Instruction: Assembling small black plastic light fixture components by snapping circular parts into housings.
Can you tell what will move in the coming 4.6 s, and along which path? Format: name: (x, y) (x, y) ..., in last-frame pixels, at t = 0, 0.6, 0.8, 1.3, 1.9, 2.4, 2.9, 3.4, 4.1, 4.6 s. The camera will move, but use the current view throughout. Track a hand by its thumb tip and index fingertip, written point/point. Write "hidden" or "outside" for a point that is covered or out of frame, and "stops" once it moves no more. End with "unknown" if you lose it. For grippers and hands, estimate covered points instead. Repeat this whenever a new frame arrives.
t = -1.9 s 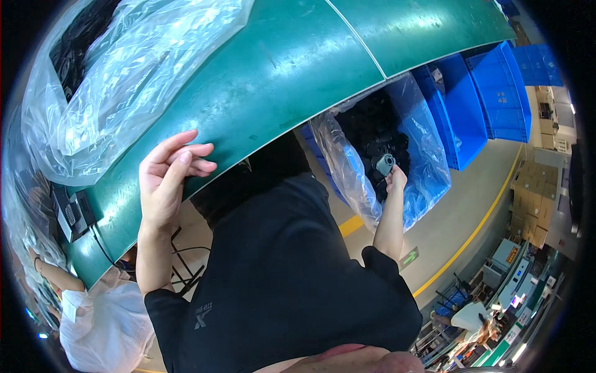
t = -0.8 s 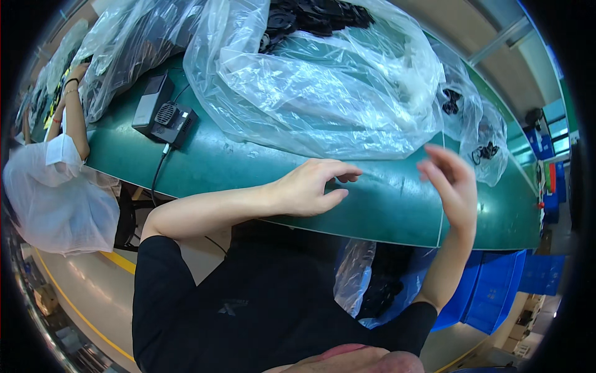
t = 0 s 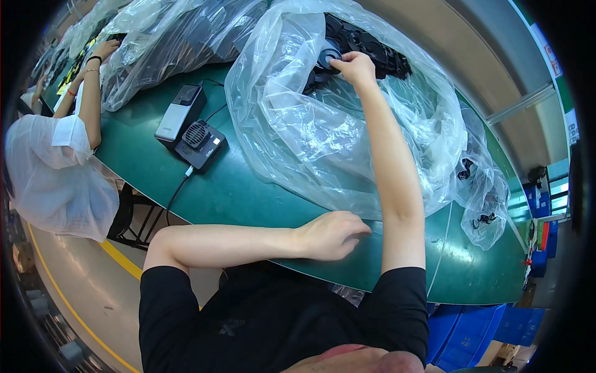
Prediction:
black plastic housing with round hole: (329, 56) (390, 122) (368, 228) (358, 245) (359, 234) (357, 237) (357, 252) (354, 247) (355, 244) (358, 242)
small black circular insert: hidden hidden hidden (461, 175) (430, 198) (367, 220) (363, 234) (359, 235) (359, 231) (362, 230)
black C-shaped plastic ring: hidden hidden hidden hidden hidden hidden hidden (476, 220) (465, 222) (384, 242)
left hand: (354, 240)/(367, 230) (358, 216)/(365, 177) (364, 229)/(369, 204) (363, 237)/(369, 229) (360, 219)/(365, 212) (362, 223)/(367, 216) (357, 241)/(365, 232) (357, 231)/(359, 227) (357, 226)/(359, 223) (358, 225)/(364, 224)
right hand: (329, 61)/(342, 61) (407, 115)/(403, 105) (382, 208)/(379, 198) (460, 175)/(464, 175) (429, 211)/(434, 205) (366, 246)/(371, 230) (372, 244)/(370, 235) (475, 218)/(476, 219) (462, 229)/(461, 228) (378, 255)/(385, 247)

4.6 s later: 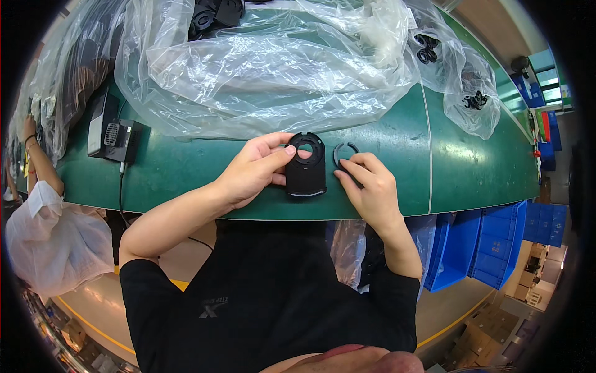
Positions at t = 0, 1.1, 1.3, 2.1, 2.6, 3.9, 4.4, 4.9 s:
black C-shaped plastic ring: (346, 156) (344, 155) (344, 153) (342, 154) (347, 156) (343, 145) (317, 158) (312, 158)
left hand: (294, 146)/(307, 142) (292, 149)/(304, 143) (293, 151)/(303, 144) (293, 150)/(305, 144) (292, 151)/(304, 144) (294, 157)/(307, 148) (294, 158)/(313, 151) (295, 160)/(314, 152)
right hand: (344, 173)/(348, 161) (343, 167)/(351, 132) (343, 166)/(351, 132) (341, 167)/(349, 133) (343, 168)/(357, 131) (340, 157)/(355, 119) (316, 172)/(329, 134) (312, 173)/(320, 138)

